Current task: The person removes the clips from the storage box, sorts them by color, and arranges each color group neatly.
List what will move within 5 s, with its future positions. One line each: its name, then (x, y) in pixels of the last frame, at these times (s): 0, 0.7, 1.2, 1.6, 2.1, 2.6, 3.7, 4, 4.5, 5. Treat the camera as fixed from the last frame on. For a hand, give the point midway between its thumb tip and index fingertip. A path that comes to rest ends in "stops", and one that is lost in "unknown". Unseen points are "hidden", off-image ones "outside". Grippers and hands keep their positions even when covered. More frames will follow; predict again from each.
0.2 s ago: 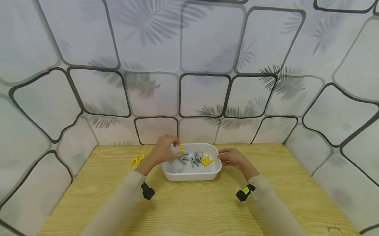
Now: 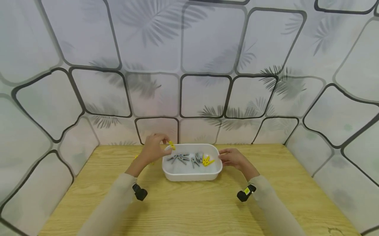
yellow clothespin: (172, 145) (131, 147) (126, 155) (127, 158) stops
left hand: (171, 146) (130, 149) (127, 156) (126, 160) (125, 163) (126, 167) (127, 160) (135, 153) (165, 144) (196, 149)

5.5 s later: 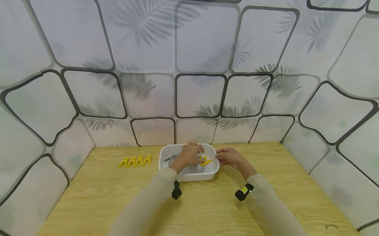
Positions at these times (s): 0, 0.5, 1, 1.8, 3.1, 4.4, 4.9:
yellow clothespin: (205, 159) (205, 159) (206, 159) (205, 161) (203, 160) (158, 141) (125, 143)
left hand: (204, 157) (207, 159) (207, 160) (208, 165) (204, 163) (157, 142) (124, 145)

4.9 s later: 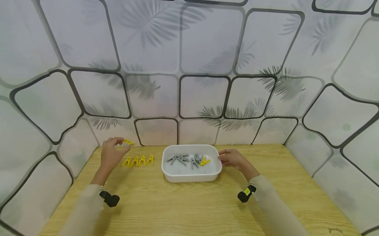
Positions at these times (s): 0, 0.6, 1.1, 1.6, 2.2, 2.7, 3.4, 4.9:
yellow clothespin: (129, 142) (117, 154) (117, 158) (118, 161) stops
left hand: (128, 144) (116, 154) (116, 159) (117, 165) (120, 167) (119, 167) (121, 160) (198, 149)

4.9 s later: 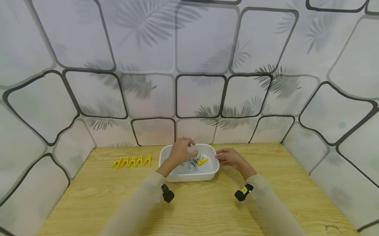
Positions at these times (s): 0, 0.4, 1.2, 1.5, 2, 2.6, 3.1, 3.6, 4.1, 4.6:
yellow clothespin: (203, 161) (203, 161) (204, 159) (204, 160) (205, 161) (207, 162) (206, 158) (198, 150) (179, 141) (155, 139)
left hand: (195, 148) (203, 154) (204, 158) (203, 160) (204, 163) (208, 164) (206, 160) (197, 152) (178, 143) (155, 141)

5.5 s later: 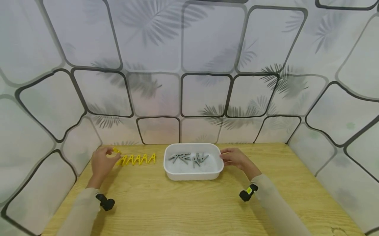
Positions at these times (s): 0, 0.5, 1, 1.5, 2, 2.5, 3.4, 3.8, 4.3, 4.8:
yellow clothespin: (116, 151) (112, 155) (112, 158) (113, 159) stops
left hand: (117, 152) (114, 157) (112, 160) (112, 162) (114, 163) (114, 161) (133, 141) (155, 141) (174, 148) (177, 155)

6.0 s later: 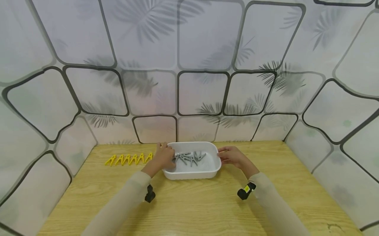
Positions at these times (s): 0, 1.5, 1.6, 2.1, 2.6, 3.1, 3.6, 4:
gray clothespin: (175, 157) (144, 141) (137, 143) (114, 154) (109, 160) (108, 168) (107, 171) (107, 171)
left hand: (174, 162) (144, 146) (136, 147) (113, 158) (109, 165) (107, 173) (106, 176) (107, 176)

